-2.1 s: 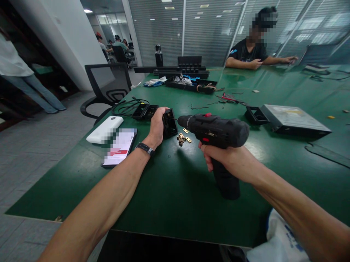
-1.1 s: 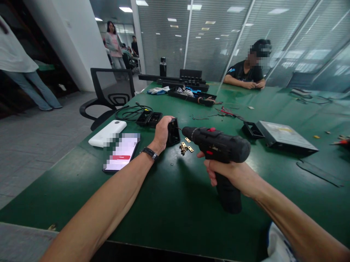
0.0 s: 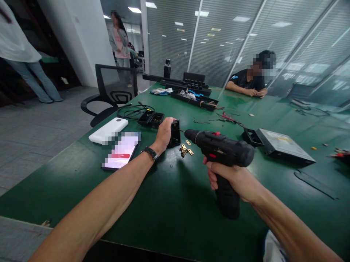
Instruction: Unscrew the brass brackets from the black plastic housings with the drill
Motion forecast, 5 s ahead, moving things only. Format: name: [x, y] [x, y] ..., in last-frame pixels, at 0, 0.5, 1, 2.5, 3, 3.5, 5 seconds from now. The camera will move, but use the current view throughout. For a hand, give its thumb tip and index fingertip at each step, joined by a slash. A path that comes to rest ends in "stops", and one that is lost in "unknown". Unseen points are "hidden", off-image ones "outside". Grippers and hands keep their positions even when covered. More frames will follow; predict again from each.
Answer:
right hand: [202, 165]/[210, 175] [204, 165]/[204, 167] [203, 165]/[207, 172] [204, 164]/[212, 181] [203, 163]/[212, 181] [203, 165]/[208, 173] [202, 166]/[206, 171]

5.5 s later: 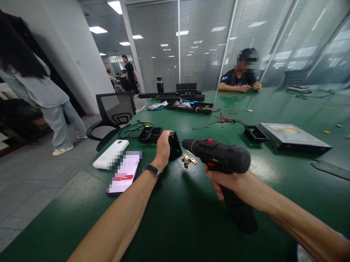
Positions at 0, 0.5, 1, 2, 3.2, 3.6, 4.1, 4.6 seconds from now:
right hand: [206, 176]/[209, 181] [206, 175]/[212, 183] [206, 175]/[207, 179] [206, 177]/[215, 187] stops

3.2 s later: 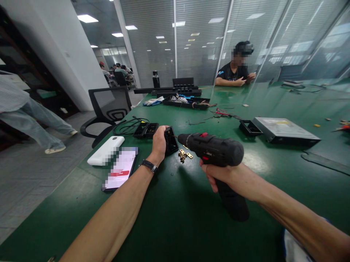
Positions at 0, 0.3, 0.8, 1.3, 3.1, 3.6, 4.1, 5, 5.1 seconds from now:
right hand: [201, 169]/[209, 178] [201, 170]/[211, 179] [202, 169]/[210, 178] [202, 169]/[211, 179] [201, 170]/[206, 173] [200, 169]/[207, 174] [202, 170]/[206, 171] [201, 169]/[207, 174] [201, 168]/[208, 174]

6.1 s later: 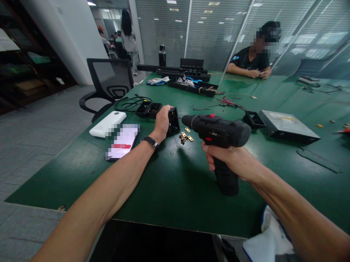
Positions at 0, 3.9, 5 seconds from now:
left hand: [168, 106]/[173, 111] [131, 163]/[137, 151] [166, 106]/[171, 112]
right hand: [202, 148]/[210, 160] [199, 150]/[200, 148] [202, 151]/[200, 146]

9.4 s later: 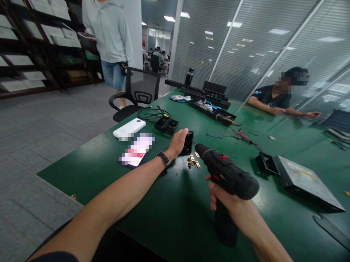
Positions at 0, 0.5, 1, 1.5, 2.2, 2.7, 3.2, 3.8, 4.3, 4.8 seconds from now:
right hand: [207, 180]/[206, 180] [207, 180]/[207, 180] [207, 181]/[206, 180] [205, 181]/[206, 174] [209, 180]/[208, 184] [208, 181]/[209, 186] [209, 180]/[208, 183] [202, 182]/[208, 183] [205, 183]/[209, 181] [205, 183]/[212, 186]

